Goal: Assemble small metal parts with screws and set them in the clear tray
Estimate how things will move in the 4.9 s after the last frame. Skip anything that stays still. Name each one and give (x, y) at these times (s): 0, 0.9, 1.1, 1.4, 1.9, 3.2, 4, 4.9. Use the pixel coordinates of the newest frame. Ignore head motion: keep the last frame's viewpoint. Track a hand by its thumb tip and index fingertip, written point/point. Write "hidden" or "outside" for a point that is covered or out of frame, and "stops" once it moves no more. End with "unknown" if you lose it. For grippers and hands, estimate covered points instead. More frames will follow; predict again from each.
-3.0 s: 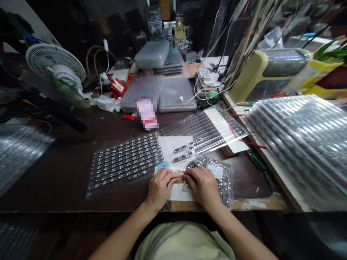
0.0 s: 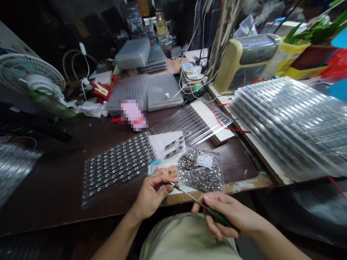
green-handled screwdriver: (209, 209) (189, 184) (188, 182) (187, 187) (243, 139) (240, 153) stops
small metal clasp: (172, 183) (175, 182) (175, 180) (178, 184) (169, 178) (165, 179) (159, 173) (163, 173)
left hand: (174, 184)/(178, 181) (178, 183)/(181, 177) (177, 182)/(181, 176) (178, 186)/(183, 180) (169, 175)/(173, 170) (165, 175)/(171, 172) (157, 174)/(161, 169) (166, 172)/(168, 168)
right hand: (201, 198)/(191, 206) (194, 184)/(194, 188) (193, 185)/(191, 184) (190, 189)/(193, 200) (243, 149)/(244, 135) (184, 167)/(186, 169) (169, 172)/(171, 172) (179, 163)/(179, 163)

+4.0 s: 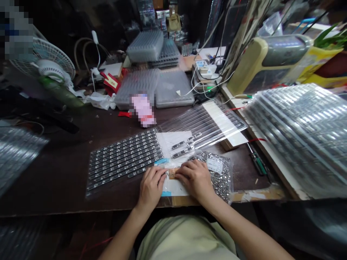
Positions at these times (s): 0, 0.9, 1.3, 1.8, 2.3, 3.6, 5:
small metal clasp: (166, 173) (171, 173) (181, 172) (179, 172) (149, 167) (141, 170) (141, 170)
small metal clasp: (182, 152) (182, 152) (182, 152) (182, 152) (182, 152) (173, 174) (180, 171)
left hand: (165, 174)/(168, 169) (174, 172)/(176, 169) (183, 173)/(185, 170) (179, 170)/(182, 168) (155, 162)/(156, 161) (176, 173)/(178, 170) (182, 170)/(184, 167)
right hand: (177, 173)/(178, 173) (188, 165)/(187, 164) (192, 165)/(188, 164) (190, 166)/(187, 166) (176, 172)/(175, 172) (194, 170)/(190, 170) (194, 167)/(194, 170)

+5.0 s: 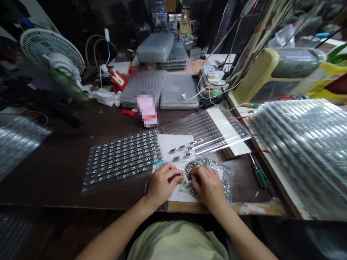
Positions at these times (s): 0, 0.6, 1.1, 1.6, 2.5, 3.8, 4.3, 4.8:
small metal clasp: (178, 176) (179, 177) (145, 169) (129, 172) (135, 172) stops
small metal clasp: (173, 151) (173, 151) (173, 151) (173, 151) (162, 175) (161, 175) (160, 175) (165, 173)
left hand: (181, 175)/(183, 172) (182, 178)/(185, 177) (148, 166)/(149, 165) (135, 170)/(135, 167) (165, 176)/(168, 172) (162, 175)/(164, 173) (163, 176)/(164, 173) (170, 174)/(171, 172)
right hand: (193, 173)/(192, 176) (194, 174)/(190, 173) (175, 175)/(174, 176) (176, 175)/(174, 171) (189, 172)/(187, 175) (186, 173)/(182, 172) (177, 174)/(175, 171) (188, 170)/(188, 172)

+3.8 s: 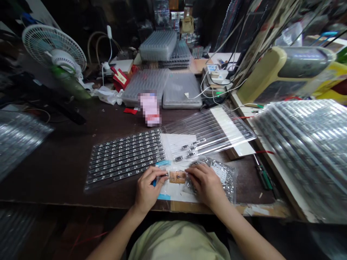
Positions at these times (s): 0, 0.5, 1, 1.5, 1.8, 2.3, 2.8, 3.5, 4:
small metal clasp: (164, 175) (164, 175) (169, 173) (182, 177) (182, 177) (145, 168) (140, 170) stops
small metal clasp: (179, 158) (179, 158) (179, 158) (179, 158) (179, 158) (179, 158) (176, 158) (171, 174) (174, 176)
left hand: (165, 175)/(167, 173) (166, 176)/(167, 173) (173, 174)/(174, 172) (185, 178)/(186, 175) (185, 178)/(187, 177) (150, 166)/(151, 164) (177, 157)/(176, 159) (173, 175)/(175, 172) (177, 177)/(179, 175)
right hand: (189, 173)/(185, 172) (180, 174)/(178, 171) (191, 170)/(191, 172) (196, 173)/(193, 173) (196, 173)/(193, 173) (178, 176)/(177, 177) (177, 177)/(175, 175) (194, 174)/(193, 175) (197, 175)/(191, 171)

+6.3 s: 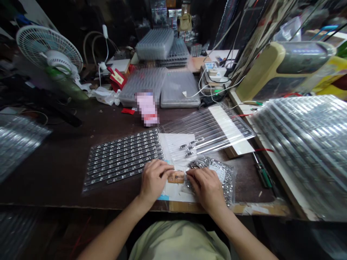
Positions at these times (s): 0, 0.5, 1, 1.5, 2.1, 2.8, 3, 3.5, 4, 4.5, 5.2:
small metal clasp: (169, 171) (146, 168) hidden hidden hidden hidden hidden hidden hidden hidden hidden
small metal clasp: (183, 147) (183, 147) (181, 147) (161, 169) (172, 176) (173, 178) (167, 172) (165, 173) (167, 171) (180, 176) (156, 167)
left hand: (172, 169)/(173, 168) (147, 167)/(150, 165) (179, 149)/(178, 148) (163, 165)/(166, 160) (173, 177)/(175, 173) (176, 177)/(177, 175) (169, 173)/(170, 171) (168, 173)/(169, 171) (168, 171)/(170, 169) (183, 178)/(186, 175) (161, 165)/(162, 163)
right hand: (188, 175)/(187, 176) (176, 175)/(174, 176) (197, 171)/(194, 169) (191, 173)/(190, 176) (188, 174)/(189, 177) (190, 175)/(191, 177) (192, 175)/(191, 175) (175, 175)/(174, 175) (192, 174)/(192, 174) (198, 173)/(193, 169) (182, 175)/(182, 177)

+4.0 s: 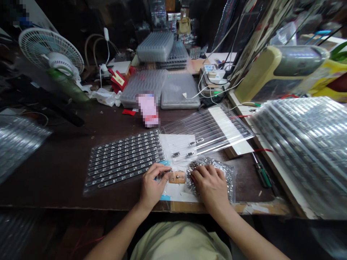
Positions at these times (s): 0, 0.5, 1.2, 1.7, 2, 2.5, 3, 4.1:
small metal clasp: (169, 171) (182, 176) (157, 167) (143, 169) hidden hidden hidden hidden
small metal clasp: (176, 155) (176, 155) (176, 155) (176, 155) (176, 154) (164, 169) (174, 176) (169, 171)
left hand: (170, 171)/(171, 169) (185, 178)/(187, 175) (162, 165)/(164, 163) (147, 168)/(149, 166) (173, 156)/(172, 155) (164, 169)/(169, 165) (175, 176)/(178, 173) (172, 172)/(174, 171)
right hand: (194, 174)/(193, 174) (199, 173)/(194, 169) (183, 175)/(183, 177) (176, 176)/(175, 176) (192, 170)/(189, 167) (189, 175)/(190, 176) (190, 174)/(190, 177) (180, 176)/(180, 176)

